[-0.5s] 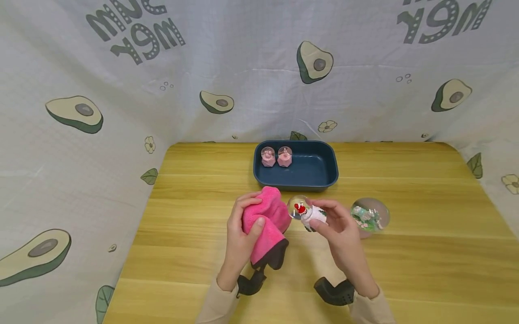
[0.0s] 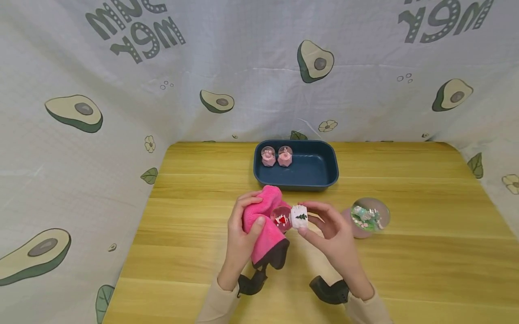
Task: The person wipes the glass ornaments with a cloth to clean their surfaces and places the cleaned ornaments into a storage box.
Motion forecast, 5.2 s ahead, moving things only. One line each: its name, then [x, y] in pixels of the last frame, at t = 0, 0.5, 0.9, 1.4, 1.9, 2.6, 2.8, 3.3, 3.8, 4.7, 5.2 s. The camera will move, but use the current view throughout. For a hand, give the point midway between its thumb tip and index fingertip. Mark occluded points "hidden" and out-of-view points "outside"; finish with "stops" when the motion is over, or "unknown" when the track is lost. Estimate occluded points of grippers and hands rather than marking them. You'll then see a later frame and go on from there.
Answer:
pink cleaning cloth: [265, 225] [274, 234] [280, 236] [276, 233] [273, 233] [271, 230] [270, 232] [278, 232] [269, 232] [267, 230] [277, 232]
Santa snow globe with white base: [290, 218] [286, 222] [288, 224] [285, 223] [282, 227] [282, 223] [280, 225] [286, 230] [280, 225] [278, 223] [286, 227]
left hand: [274, 209] [285, 212] [293, 224] [286, 220] [284, 222] [282, 218] [280, 216] [287, 225] [279, 215] [277, 213] [286, 222]
right hand: [313, 220] [306, 233] [309, 227] [305, 225] [304, 233] [302, 225] [301, 230] [304, 224] [300, 230] [297, 226] [303, 226]

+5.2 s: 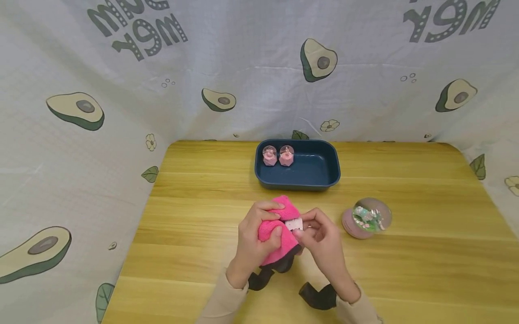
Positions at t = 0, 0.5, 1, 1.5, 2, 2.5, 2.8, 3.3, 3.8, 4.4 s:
pink cleaning cloth: [279, 232] [269, 230] [277, 232] [269, 230] [272, 233] [277, 234] [278, 234] [274, 229] [262, 223] [265, 222]
Santa snow globe with white base: [288, 227] [281, 224] [287, 228] [282, 225] [284, 229] [288, 231] [289, 230] [290, 229] [291, 223] [305, 218]
left hand: [288, 223] [279, 211] [287, 223] [280, 213] [281, 214] [287, 226] [287, 229] [279, 222] [265, 212] [269, 210]
right hand: [305, 227] [300, 234] [305, 230] [300, 228] [300, 239] [306, 234] [305, 231] [310, 228] [311, 226] [318, 220]

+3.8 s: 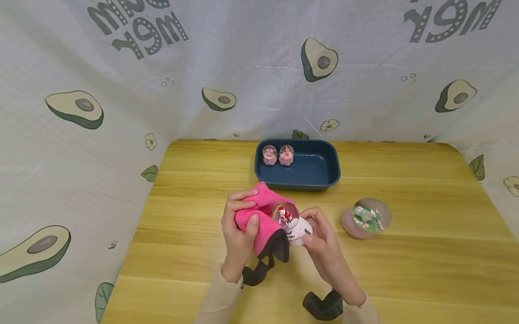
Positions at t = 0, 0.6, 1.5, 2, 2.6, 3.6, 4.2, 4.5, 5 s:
pink cleaning cloth: [263, 222] [265, 221] [268, 223] [268, 222] [276, 231] [279, 228] [285, 229] [283, 228] [280, 228]
Santa snow globe with white base: [291, 222] [305, 218] [309, 222] [302, 220] [294, 224] [293, 226] [296, 228] [296, 225] [292, 228]
left hand: [266, 211] [269, 210] [275, 212] [275, 207] [288, 209] [293, 215] [299, 223] [297, 222] [292, 222]
right hand: [311, 226] [318, 219] [319, 221] [319, 222] [308, 236] [311, 228] [313, 227] [311, 223] [310, 231]

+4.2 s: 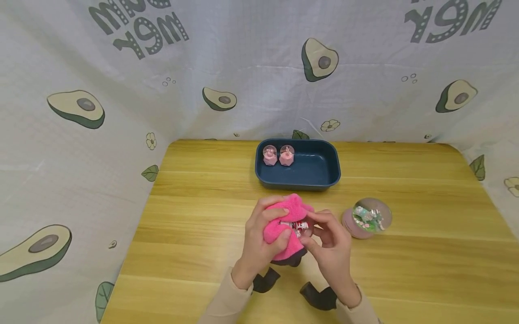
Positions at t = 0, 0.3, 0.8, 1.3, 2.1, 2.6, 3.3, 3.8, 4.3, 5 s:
pink cleaning cloth: [285, 229] [284, 228] [281, 227] [279, 225] [279, 228] [271, 224] [279, 225] [270, 223] [279, 225] [272, 227]
Santa snow globe with white base: [297, 228] [296, 225] [293, 227] [292, 225] [290, 228] [285, 222] [291, 227] [286, 222] [290, 225] [288, 226]
left hand: [300, 223] [297, 222] [292, 221] [289, 216] [290, 220] [283, 210] [289, 219] [281, 209] [290, 220] [282, 212]
right hand: [313, 226] [311, 223] [310, 230] [307, 223] [307, 226] [301, 223] [305, 224] [301, 229] [307, 223] [302, 233]

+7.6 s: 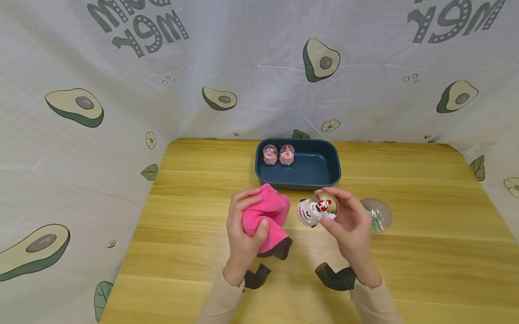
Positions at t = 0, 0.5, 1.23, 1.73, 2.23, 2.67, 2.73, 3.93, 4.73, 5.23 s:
pink cleaning cloth: [267, 221] [257, 221] [256, 227] [259, 229] [259, 230] [259, 230] [259, 230] [261, 230] [258, 227] [257, 227]
Santa snow globe with white base: [317, 209] [320, 180] [311, 159] [307, 156] stops
left hand: [274, 210] [264, 210] [264, 214] [267, 216] unknown
right hand: [332, 204] [333, 174] [323, 150] [318, 147] [316, 147] [314, 149] [314, 149] [320, 141] [357, 148] [386, 168]

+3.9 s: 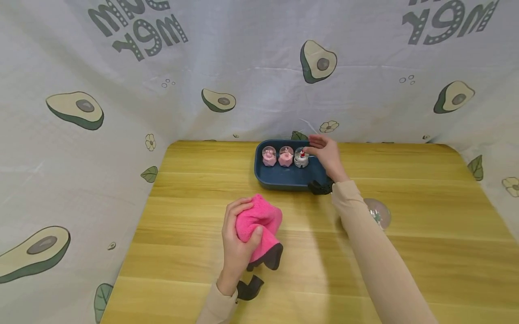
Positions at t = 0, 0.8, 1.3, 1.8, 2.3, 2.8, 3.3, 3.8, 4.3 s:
right hand: [318, 142] [354, 149] [383, 168] [402, 197] [396, 220] [377, 223] [375, 223] [374, 224] [377, 220]

